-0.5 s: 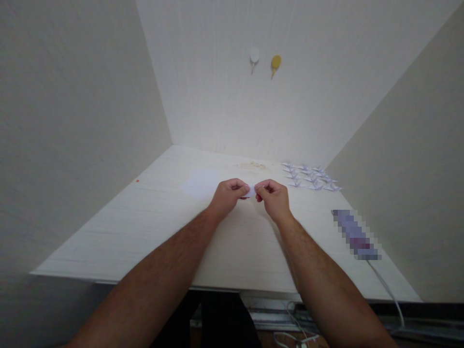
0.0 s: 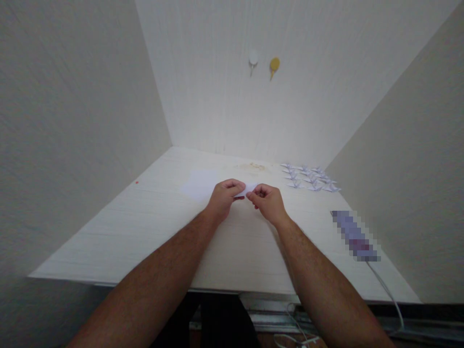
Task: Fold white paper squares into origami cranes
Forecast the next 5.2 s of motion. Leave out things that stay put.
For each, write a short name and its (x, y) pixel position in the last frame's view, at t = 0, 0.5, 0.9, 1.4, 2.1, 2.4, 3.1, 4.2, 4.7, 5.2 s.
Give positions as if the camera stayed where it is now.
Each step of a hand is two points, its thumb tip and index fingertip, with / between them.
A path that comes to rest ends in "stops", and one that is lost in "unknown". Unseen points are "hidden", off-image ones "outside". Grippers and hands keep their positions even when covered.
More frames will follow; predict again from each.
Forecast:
right hand: (247, 193)/(253, 198) (253, 191)/(252, 193) (251, 190)/(254, 191) (254, 190)/(254, 188) (252, 189)/(256, 189) (249, 191)/(253, 191) (253, 194)/(253, 193) (250, 192)/(253, 196) (251, 193)/(254, 197) (250, 194)/(251, 191)

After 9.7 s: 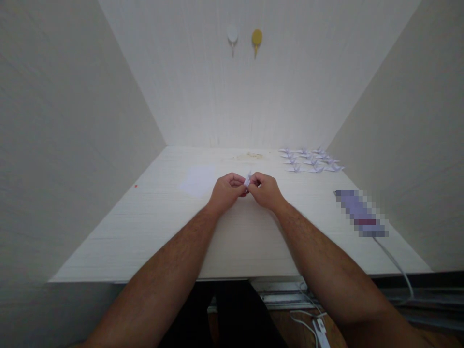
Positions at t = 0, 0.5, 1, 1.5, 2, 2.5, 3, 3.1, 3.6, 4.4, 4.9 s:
right hand: (251, 185)/(252, 188) (256, 183)/(257, 187) (251, 179)/(252, 179) (252, 180)/(252, 181) (251, 182)/(248, 181) (252, 185)/(249, 180) (250, 185)/(252, 181) (249, 185)/(253, 179) (248, 191)/(246, 191) (250, 187)/(253, 187) (250, 187)/(254, 185)

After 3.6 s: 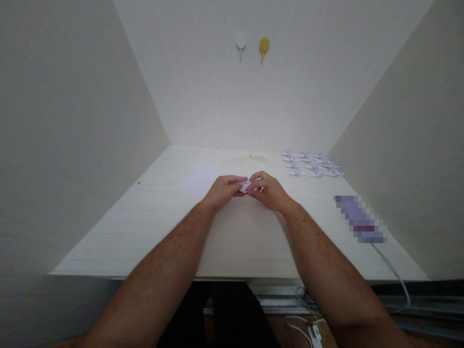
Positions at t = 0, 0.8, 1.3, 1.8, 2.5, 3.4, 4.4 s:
right hand: (249, 192)/(247, 192) (250, 188)/(253, 188) (251, 188)/(255, 187) (254, 187)/(259, 187) (254, 182)/(255, 181) (252, 180)/(255, 175) (249, 178)/(251, 179)

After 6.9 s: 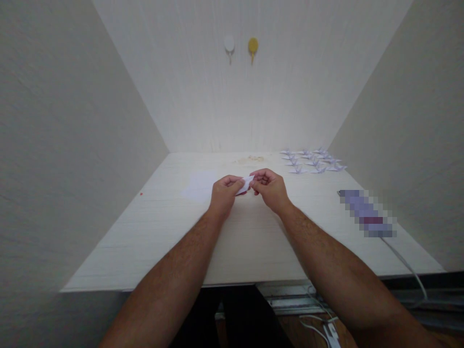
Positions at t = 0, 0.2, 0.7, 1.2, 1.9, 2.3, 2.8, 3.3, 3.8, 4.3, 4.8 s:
right hand: (249, 182)/(252, 177) (250, 182)/(253, 175) (252, 184)/(248, 176) (253, 187)/(250, 186) (249, 184)/(254, 174) (247, 184)/(251, 184) (251, 178)/(254, 182) (247, 183)/(251, 182) (252, 182)/(254, 186) stops

